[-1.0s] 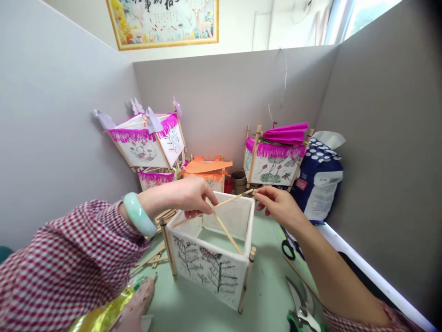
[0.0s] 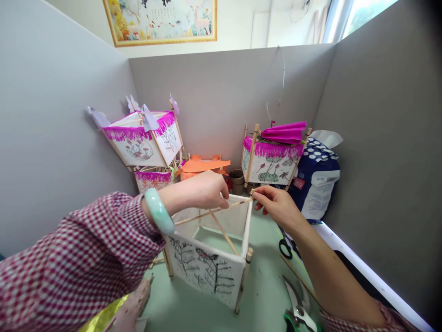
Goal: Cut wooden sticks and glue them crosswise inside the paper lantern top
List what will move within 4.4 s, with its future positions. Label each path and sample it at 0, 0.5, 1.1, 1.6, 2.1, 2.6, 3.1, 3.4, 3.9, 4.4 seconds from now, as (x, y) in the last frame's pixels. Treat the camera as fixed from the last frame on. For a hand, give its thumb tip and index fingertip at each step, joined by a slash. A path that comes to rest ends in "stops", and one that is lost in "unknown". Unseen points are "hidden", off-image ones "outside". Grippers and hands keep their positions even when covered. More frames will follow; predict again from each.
thin wooden stick: (211, 211) (230, 204) (238, 202) (239, 202) (238, 203) (210, 212) (209, 213) (180, 221) (178, 223) (177, 223)
left hand: (225, 205)/(226, 202) (228, 204)/(236, 204) (227, 203)/(230, 208) (228, 204)/(228, 207) (228, 203)/(229, 206) (226, 196)/(227, 197) (159, 210)/(164, 205) (160, 230)/(166, 230) (159, 230)/(155, 246) (159, 229)/(155, 246)
right hand: (252, 193)/(250, 196) (252, 193)/(250, 196) (252, 193)/(250, 196) (252, 194)/(250, 197) (252, 194)/(250, 197) (251, 194)/(250, 197) (221, 200)/(220, 207) (187, 216)/(189, 219) (191, 217)/(194, 223) (185, 217)/(191, 225)

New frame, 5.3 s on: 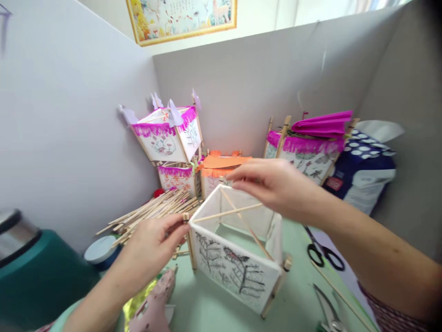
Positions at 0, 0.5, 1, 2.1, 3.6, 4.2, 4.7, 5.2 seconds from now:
thin wooden stick: (233, 211) (233, 211) hidden (270, 203) (237, 210) stops
right hand: (236, 185)/(230, 187) (289, 195)/(281, 195) (285, 192)/(277, 197) (286, 193)/(278, 199) (281, 195)/(277, 199) stops

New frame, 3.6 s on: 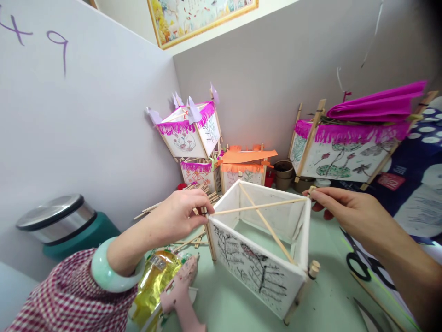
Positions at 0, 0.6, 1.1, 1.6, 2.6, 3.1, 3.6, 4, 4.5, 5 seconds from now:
thin wooden stick: (257, 207) (259, 206) (258, 207) (258, 207) (225, 212) (222, 214) (254, 208) stops
left hand: (209, 217)/(214, 217) (210, 217)/(214, 216) (208, 216)/(215, 216) (206, 218)/(215, 214) (207, 221)/(210, 207) (207, 220)/(212, 207) (208, 218)/(219, 213) (210, 216)/(219, 217) (213, 218)/(225, 213) (214, 218)/(227, 213)
right hand: (309, 193)/(305, 197) (310, 192)/(304, 197) (310, 193)/(304, 197) (311, 193)/(305, 198) (228, 208)/(228, 212) (226, 211)/(221, 218) (228, 212)/(224, 216) (245, 189)/(238, 183) (312, 191)/(307, 188) (298, 195)/(293, 193)

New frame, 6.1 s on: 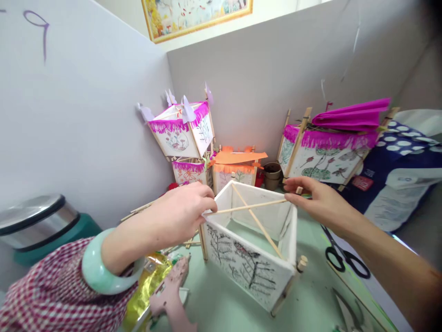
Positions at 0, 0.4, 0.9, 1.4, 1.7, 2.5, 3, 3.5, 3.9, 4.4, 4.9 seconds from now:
thin wooden stick: (247, 207) (248, 206) (286, 199) (285, 200) (285, 200) (256, 215) (256, 215) (256, 215) (256, 215) (234, 221) (234, 227)
left hand: (205, 212)/(217, 216) (214, 215)/(228, 216) (282, 200)/(274, 204) (276, 198)/(275, 204) (276, 198)/(276, 204) (207, 202)/(204, 206) (206, 213)/(207, 231) (208, 282)/(209, 297) (194, 302)/(206, 274) (203, 313)/(214, 291) (208, 325)/(217, 280)
right hand: (288, 194)/(285, 184) (287, 193)/(282, 183) (303, 190)/(292, 194) (302, 193)/(293, 199) (302, 192)/(293, 198) (296, 197)/(291, 199) (324, 218)/(321, 221) (416, 302)/(392, 282) (313, 328)/(295, 312) (246, 275)/(244, 274) (245, 277)/(242, 274)

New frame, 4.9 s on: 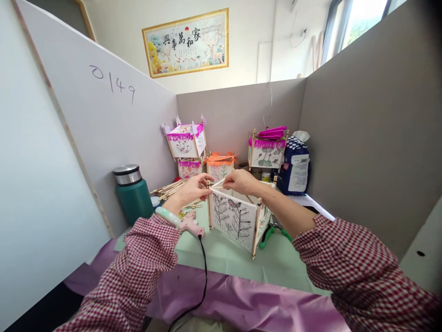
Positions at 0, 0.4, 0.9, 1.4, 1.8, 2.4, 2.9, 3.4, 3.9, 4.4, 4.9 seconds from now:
thin wooden stick: (221, 188) (221, 187) (222, 187) (240, 186) (240, 186) (240, 186) (240, 186) (237, 187) (225, 187) stops
left hand: (213, 193)/(215, 184) (212, 190)/(219, 185) (212, 190)/(220, 186) (212, 189)/(219, 186) (213, 190)/(219, 187) (212, 190)/(218, 187) (211, 190)/(220, 184) (208, 190)/(215, 177) (212, 191)/(211, 189) (212, 192)/(209, 198) (213, 191)/(210, 198)
right hand: (225, 186)/(224, 189) (225, 186)/(224, 189) (224, 187)/(223, 189) (283, 173)/(277, 175) (267, 179)/(267, 183) (265, 180)/(266, 183) (266, 179)/(266, 183) (249, 180)/(245, 182) (230, 184)/(229, 187) (227, 187)/(226, 190) (226, 187)/(226, 191)

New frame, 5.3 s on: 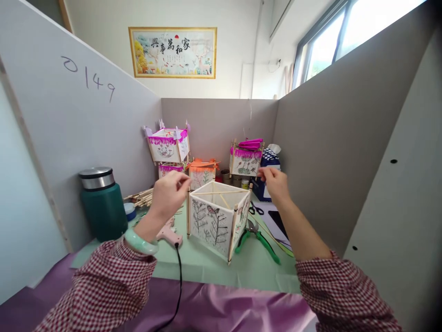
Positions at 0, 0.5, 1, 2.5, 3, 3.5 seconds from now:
thin wooden stick: (220, 193) (243, 191) (243, 191) (220, 192) stops
left hand: (192, 181)/(192, 184) (239, 190)/(239, 191) (240, 192)/(239, 194) (193, 191)/(195, 194) (192, 189)/(193, 192) (195, 188)/(194, 191)
right hand: (261, 167)/(252, 171) (249, 188)/(248, 192) (249, 188)/(247, 192) (247, 187)/(243, 192) (245, 186)/(243, 190) (244, 186)/(242, 190)

